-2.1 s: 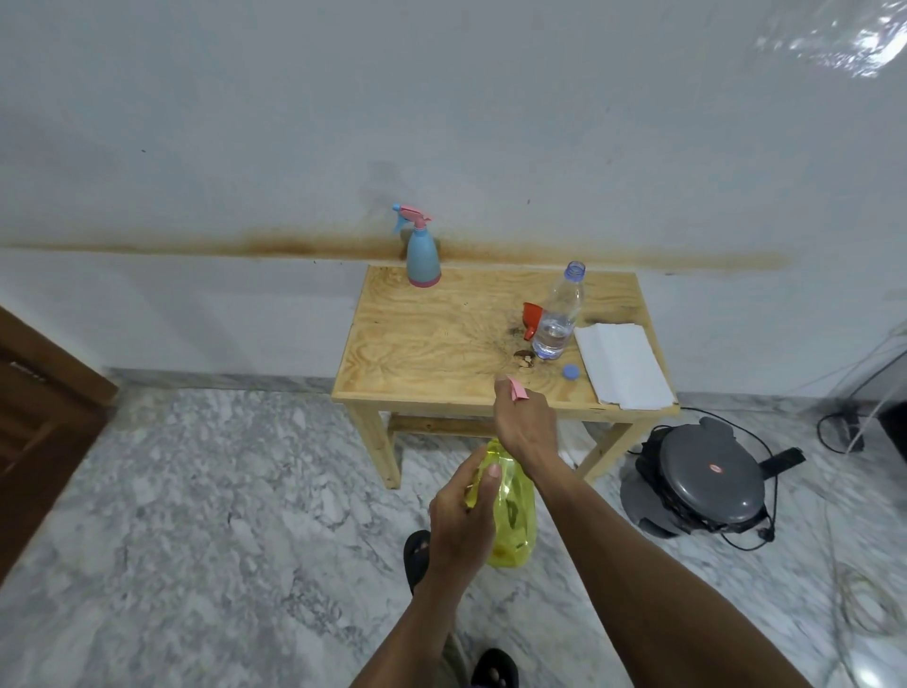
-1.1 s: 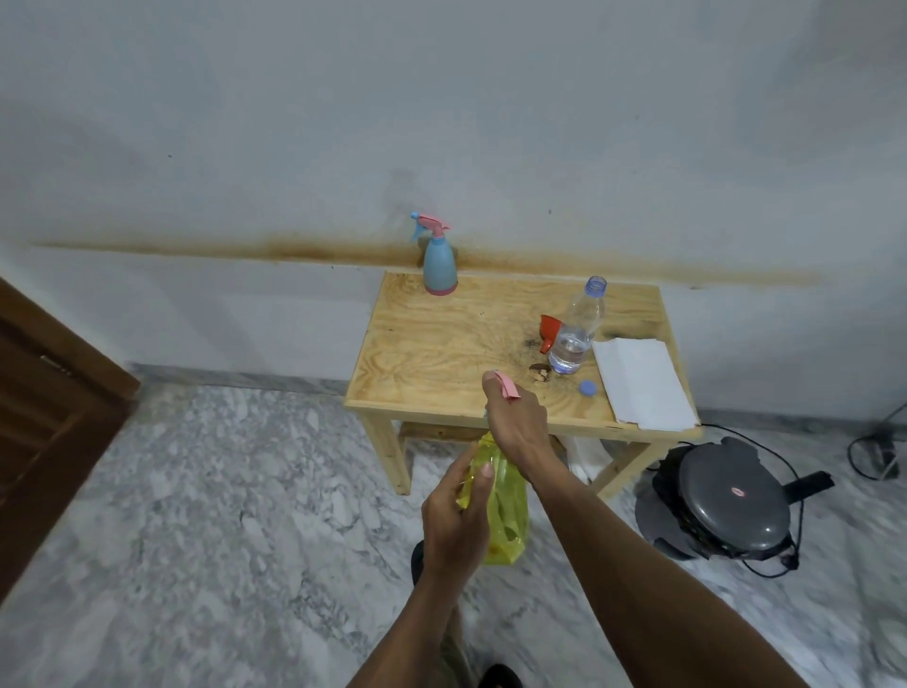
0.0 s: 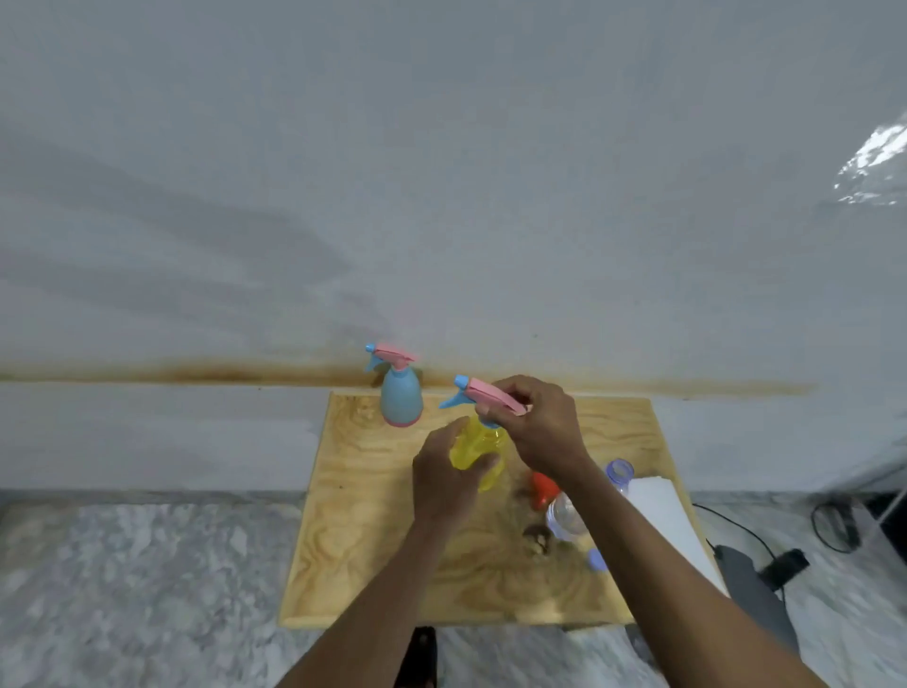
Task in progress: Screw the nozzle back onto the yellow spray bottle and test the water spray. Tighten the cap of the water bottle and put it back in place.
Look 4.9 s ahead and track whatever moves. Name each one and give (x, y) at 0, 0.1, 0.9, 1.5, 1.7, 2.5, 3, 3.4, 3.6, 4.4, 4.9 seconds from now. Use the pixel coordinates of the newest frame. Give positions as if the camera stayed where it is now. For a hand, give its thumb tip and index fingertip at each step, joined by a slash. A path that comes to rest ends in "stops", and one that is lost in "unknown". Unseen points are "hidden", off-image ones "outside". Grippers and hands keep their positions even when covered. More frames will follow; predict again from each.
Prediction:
yellow spray bottle: (482, 443) (477, 425) (471, 387) (470, 392) (478, 389) stops
clear plastic water bottle: (578, 511) (578, 511) (578, 511) (578, 511) (578, 511) (593, 519) (603, 527) (621, 534) (613, 535) stops
blue bottle cap: (597, 560) (597, 560) (597, 560) (597, 560) (597, 560) (596, 564) (664, 515) (660, 511) (653, 512) stops
left hand: (497, 457)/(464, 423) (491, 436)/(464, 404) (482, 396)/(465, 382) (476, 418)/(454, 392) (546, 483)/(535, 431) (643, 537)/(611, 492) (652, 543)/(619, 500) (682, 548)/(638, 500) (666, 550)/(629, 499) (665, 550)/(625, 502) (673, 549)/(626, 501)
right hand: (482, 410)/(484, 399) (486, 395)/(487, 383) (481, 353)/(478, 346) (597, 330)/(593, 318) (703, 410)/(694, 401) (598, 571)/(604, 568) (668, 515)/(670, 502) (672, 521)/(659, 494) (662, 523)/(647, 494) (655, 518)/(656, 489) (654, 518)/(656, 493)

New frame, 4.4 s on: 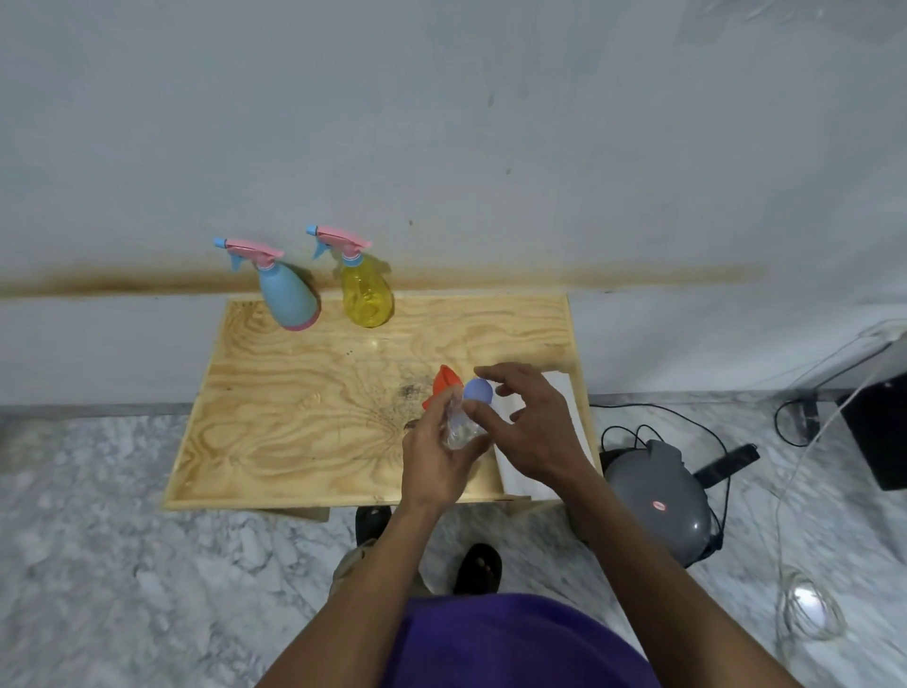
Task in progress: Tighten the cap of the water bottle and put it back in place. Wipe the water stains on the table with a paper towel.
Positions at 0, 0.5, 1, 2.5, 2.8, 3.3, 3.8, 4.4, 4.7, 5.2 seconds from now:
clear plastic water bottle: (463, 420) (461, 421) (464, 424) (466, 407) (467, 373) (521, 274) (516, 265) stops
blue bottle cap: (478, 392) (475, 391) (477, 393) (471, 365) (486, 319) (536, 222) (530, 216) stops
red funnel: (445, 382) (445, 382) (445, 382) (414, 387) (414, 354) (450, 306) (468, 305) (465, 316) stops
left hand: (493, 433)/(463, 388) (494, 431)/(461, 387) (489, 434)/(460, 390) (393, 371)/(389, 368) (395, 334)/(391, 322) (445, 284)/(441, 275) (470, 286)/(463, 280) (466, 302)/(460, 288) (465, 307)/(459, 287) (463, 428)/(468, 403)
right hand: (466, 401)/(477, 372) (468, 401)/(477, 376) (465, 403)/(476, 376) (459, 376)/(478, 353) (472, 328)/(492, 313) (521, 227)/(540, 216) (515, 221)/(532, 212) (517, 227)/(534, 202) (523, 239)/(549, 214) (537, 406)/(544, 398)

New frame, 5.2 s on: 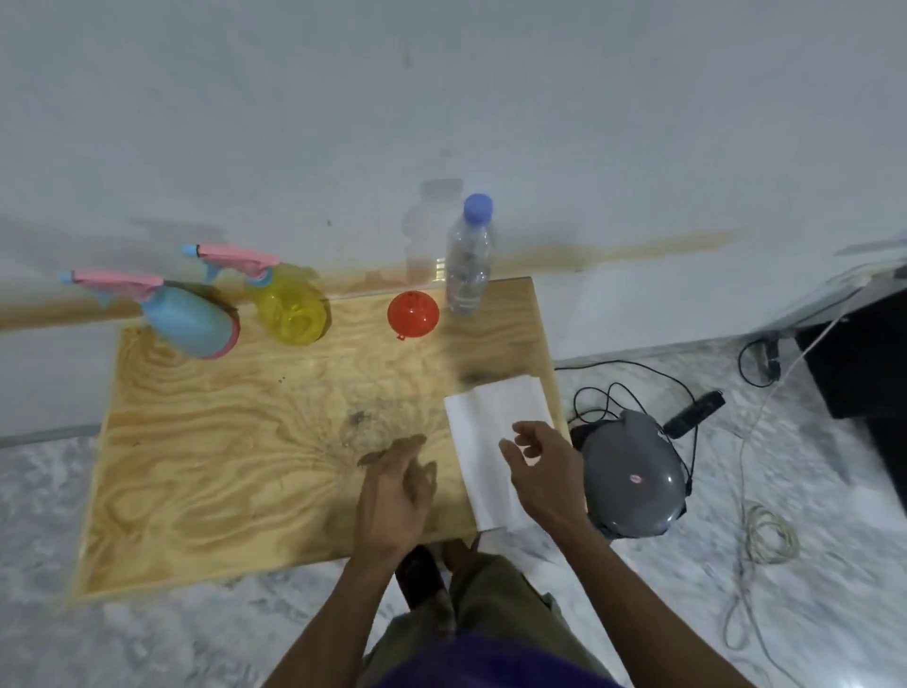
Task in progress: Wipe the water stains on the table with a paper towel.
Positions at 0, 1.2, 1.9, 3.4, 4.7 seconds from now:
white paper towel: (499, 445) (522, 455) (498, 435) (367, 417) (187, 472)
left hand: (424, 473)/(428, 441) (450, 510)/(428, 462) (451, 508)/(430, 461) (151, 505)/(139, 488) (126, 525)/(122, 496)
right hand: (506, 441)/(514, 428) (548, 456)/(552, 443) (507, 424)/(511, 406) (355, 403)/(375, 373) (143, 475)/(150, 436)

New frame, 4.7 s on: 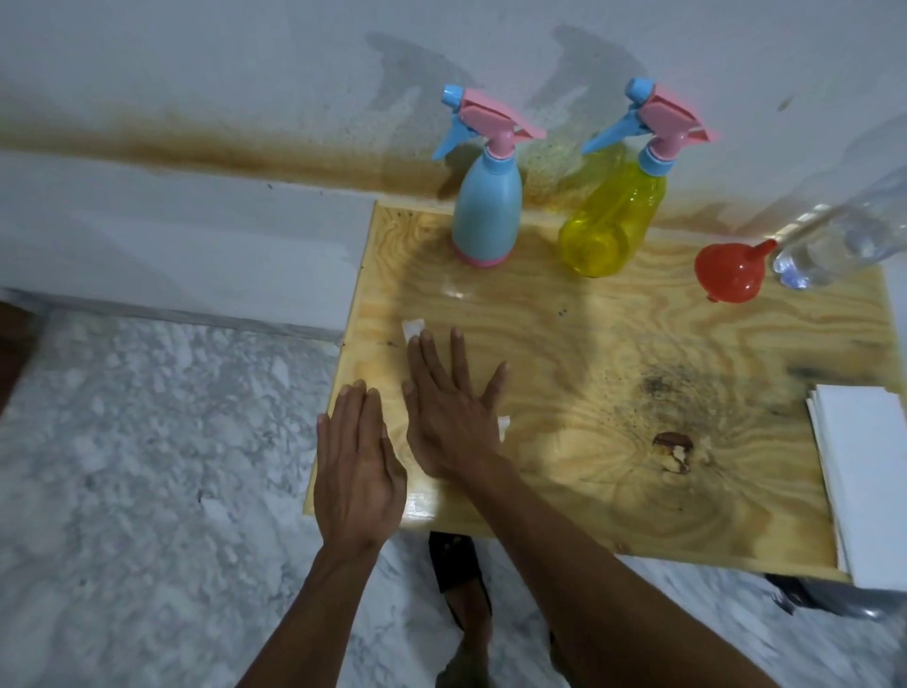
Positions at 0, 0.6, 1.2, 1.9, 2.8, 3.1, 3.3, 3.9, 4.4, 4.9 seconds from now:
white paper towel: (451, 390) (570, 387) (725, 455) (444, 418) (709, 500) (764, 562) (885, 661) outside outside outside
left hand: (373, 433)/(366, 397) (375, 432)/(364, 397) (380, 434)/(371, 398) (364, 445)/(367, 399) (533, 509)/(496, 462) (601, 575)/(556, 499) (673, 635)/(615, 530) outside outside outside
right hand: (411, 379)/(415, 334) (564, 403)/(572, 356) (705, 475)/(728, 440) (432, 456)/(444, 403) (699, 547)/(709, 515) (750, 584)/(743, 569) (861, 677)/(847, 651) outside outside outside

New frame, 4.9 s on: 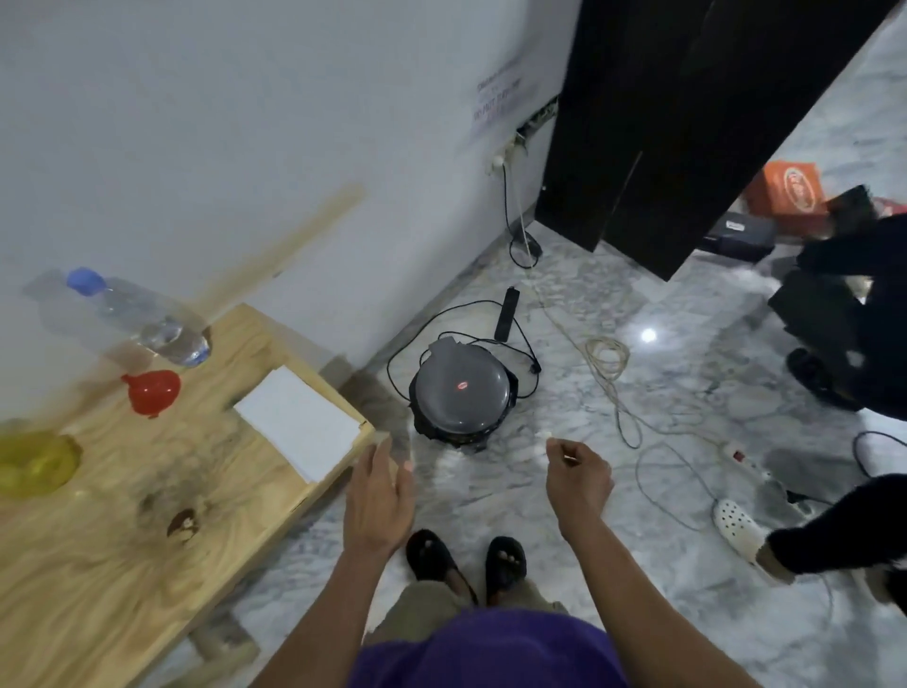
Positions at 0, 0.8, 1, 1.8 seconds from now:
white paper towel: (546, 443) (511, 378) (508, 362) (496, 364)
left hand: (404, 465)/(385, 443) (402, 404)/(391, 393) (405, 381)/(394, 371) (439, 370)/(424, 358)
right hand: (558, 437)/(552, 448) (517, 386)/(512, 391) (513, 369)/(511, 371) (499, 369)/(499, 374)

